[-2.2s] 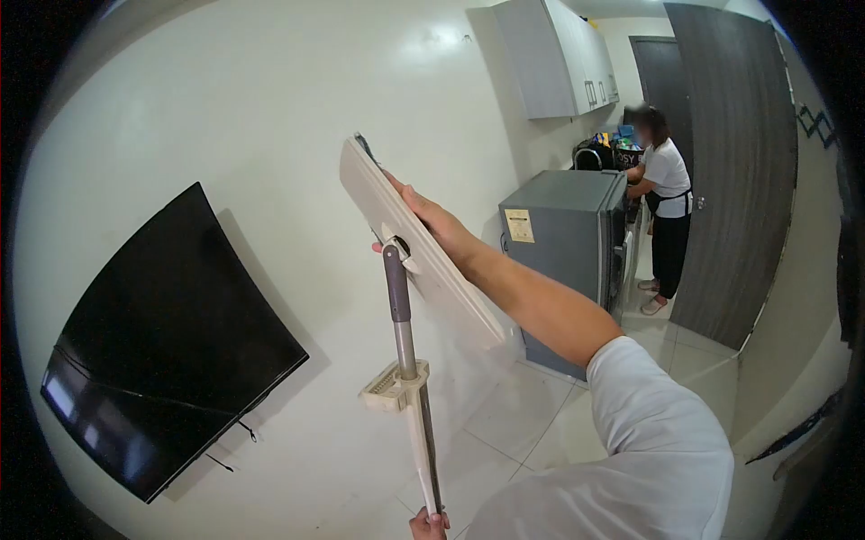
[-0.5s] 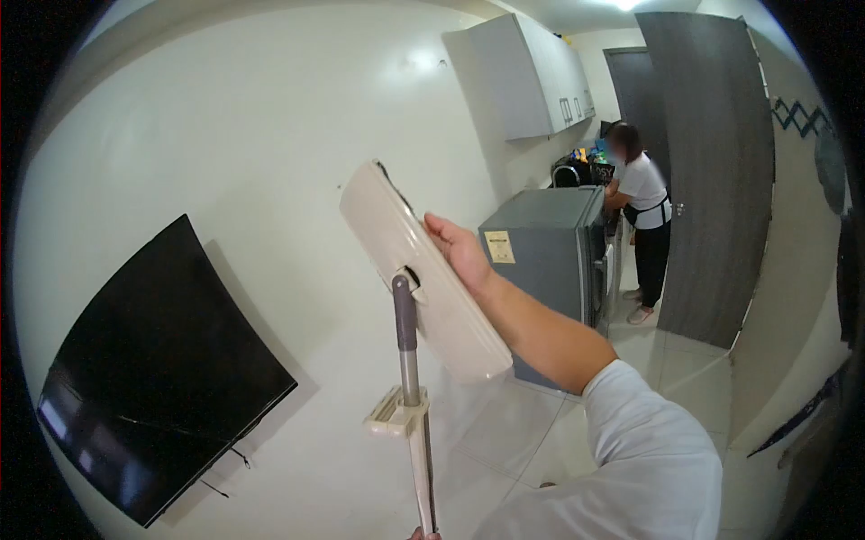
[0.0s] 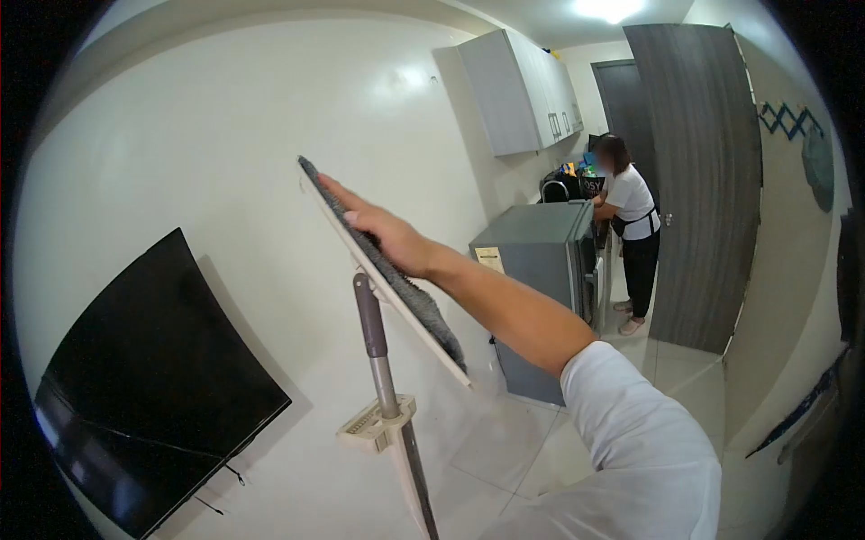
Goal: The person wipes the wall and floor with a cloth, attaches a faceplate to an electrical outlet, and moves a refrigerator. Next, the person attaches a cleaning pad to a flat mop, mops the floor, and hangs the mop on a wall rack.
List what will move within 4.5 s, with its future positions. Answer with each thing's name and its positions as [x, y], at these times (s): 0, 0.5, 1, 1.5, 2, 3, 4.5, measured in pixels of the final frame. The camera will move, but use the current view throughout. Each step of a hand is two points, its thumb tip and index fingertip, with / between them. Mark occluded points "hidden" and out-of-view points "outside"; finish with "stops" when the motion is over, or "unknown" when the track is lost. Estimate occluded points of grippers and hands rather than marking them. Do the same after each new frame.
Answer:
flat mop with beige head and metal handle: [368, 365] [342, 349] [324, 336] [333, 331] [327, 361] [380, 422] [352, 389]
gray mop pad: [361, 252] [339, 269] [325, 279] hidden hidden hidden hidden

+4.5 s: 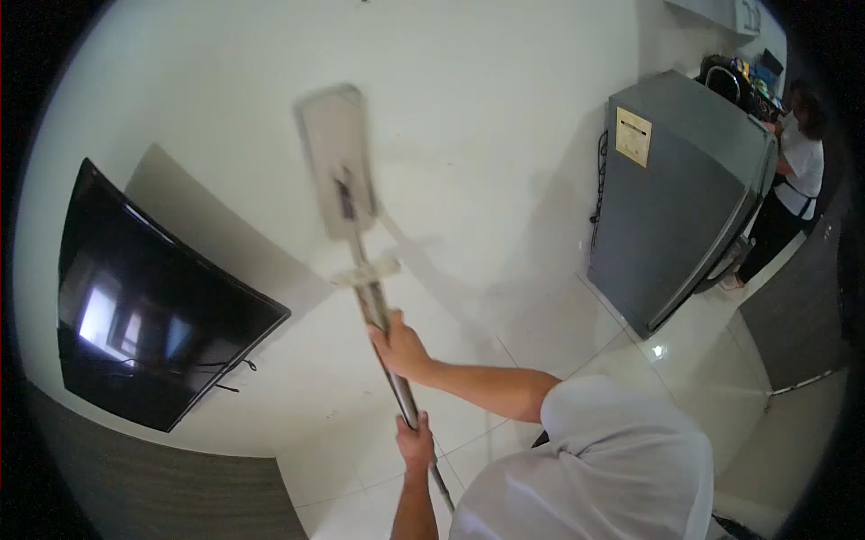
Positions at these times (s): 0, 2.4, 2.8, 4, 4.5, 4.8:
flat mop with beige head and metal handle: [373, 300] [415, 386] [407, 386] [419, 419] [419, 505] [421, 511]
left hand: [426, 410]/[414, 420] [337, 495]/[334, 503] [314, 506]/[313, 508] [395, 459]/[392, 467] outside outside
right hand: [373, 325]/[391, 320] [403, 391]/[417, 399] [385, 389]/[418, 386] outside [575, 537]/[575, 536] [579, 503]/[586, 500]

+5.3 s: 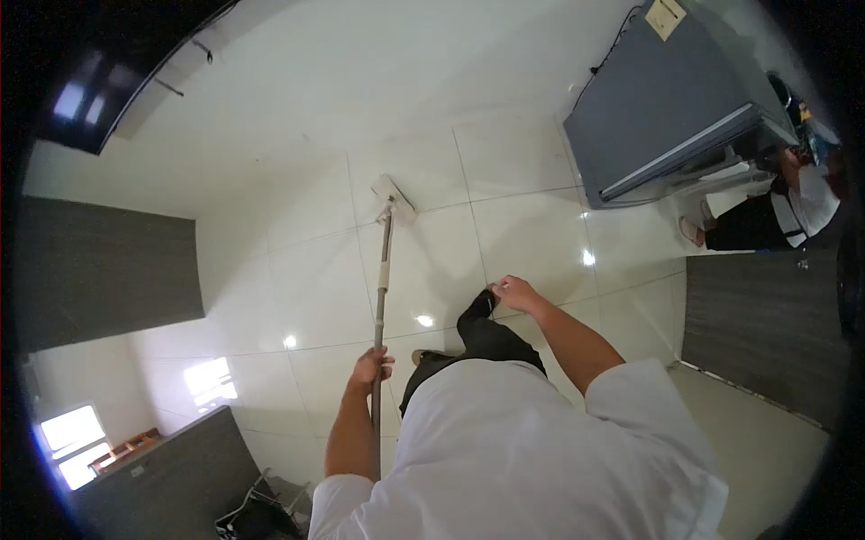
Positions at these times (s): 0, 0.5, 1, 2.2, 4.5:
flat mop with beige head and metal handle: [383, 290] [366, 332] [361, 295] [450, 183] [558, 263]
left hand: [383, 346]/[387, 351] [378, 470]/[377, 467] [378, 478]/[375, 472] [366, 334]/[360, 322] [372, 329]/[362, 324]
right hand: [493, 286]/[500, 282] [419, 346]/[415, 330] [383, 373]/[377, 370] [425, 261]/[426, 255] [466, 297]/[471, 294]

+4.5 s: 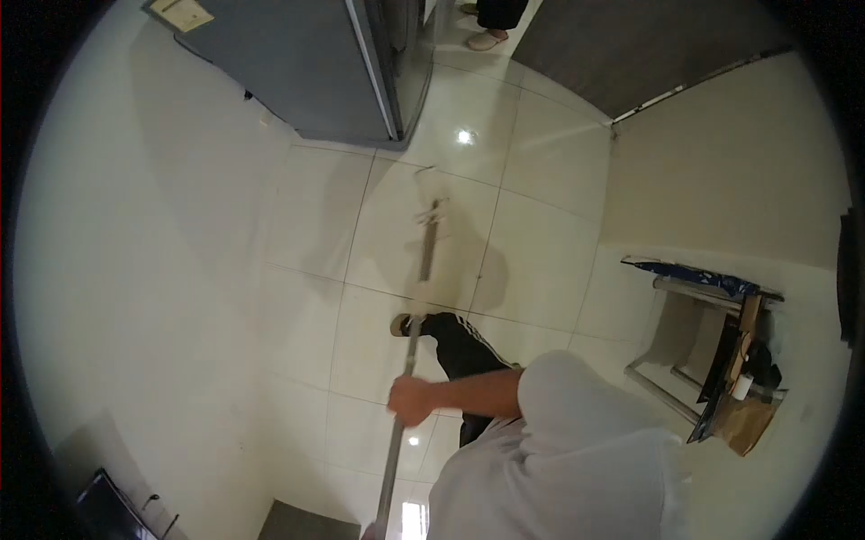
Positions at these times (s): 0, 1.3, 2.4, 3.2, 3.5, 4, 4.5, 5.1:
flat mop with beige head and metal handle: [419, 308] [457, 457] [511, 400] [390, 375] [476, 327] [539, 278] [568, 274] [603, 270]
left hand: outside/[379, 539] [618, 510]/[614, 508] outside [519, 536]/[495, 533] outside [560, 503]/[540, 495] unknown
right hand: [407, 416]/[408, 406] [525, 472]/[523, 472] [536, 437]/[529, 431] [437, 435]/[434, 434] [470, 415]/[464, 408] [538, 370]/[536, 362] unknown

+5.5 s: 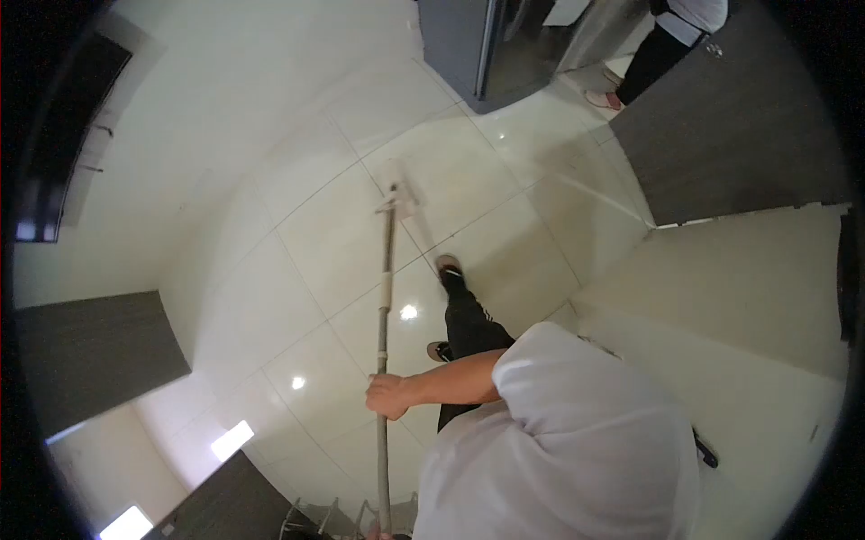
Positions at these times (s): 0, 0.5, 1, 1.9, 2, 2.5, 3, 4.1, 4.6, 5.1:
flat mop with beige head and metal handle: [384, 310] [380, 317] [565, 202] [445, 400] [449, 399] [552, 280] [568, 269] [521, 289] [573, 208] [494, 354]
left hand: [386, 532]/[384, 528] [431, 482]/[418, 474] [561, 332]/[543, 323] outside outside [550, 451]/[535, 443] [566, 451]/[540, 456] [551, 486]/[533, 482] [571, 303]/[556, 305] outside
right hand: [393, 404]/[391, 399] [408, 379]/[405, 376] [546, 251]/[546, 248] [472, 469]/[469, 466] [478, 471]/[474, 467] [542, 351]/[541, 345] [547, 360]/[544, 354] [529, 381]/[526, 377] [570, 231]/[567, 225] [503, 417]/[498, 405]

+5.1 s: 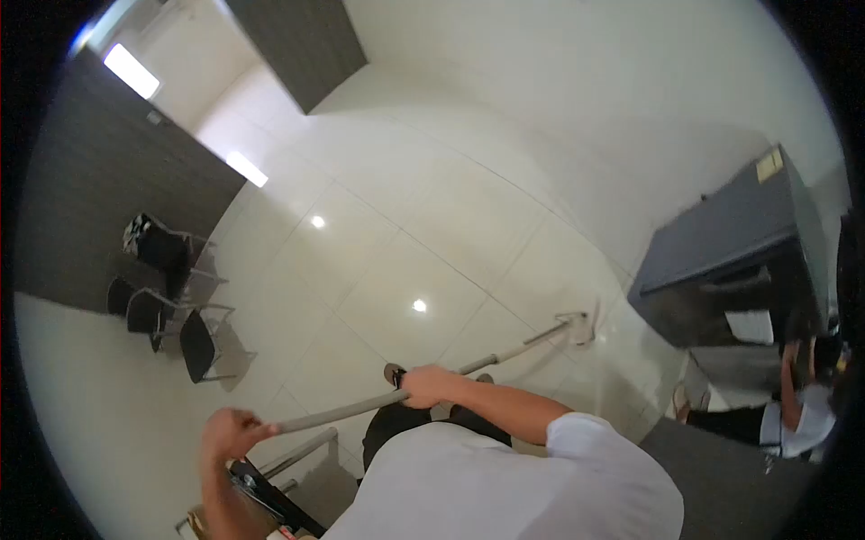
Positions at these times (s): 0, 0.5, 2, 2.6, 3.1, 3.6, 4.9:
flat mop with beige head and metal handle: [476, 364] [290, 259] [478, 181] [335, 193] hidden hidden [210, 206]
gray mop pad: hidden hidden [549, 116] [358, 101] hidden hidden [128, 183]
left hand: [276, 427]/[258, 431] [216, 427]/[224, 435] [352, 247]/[339, 255] [288, 326]/[281, 359] unknown
right hand: [411, 398]/[418, 391] [283, 332]/[285, 330] [445, 237]/[444, 235] [339, 268]/[337, 267] unknown

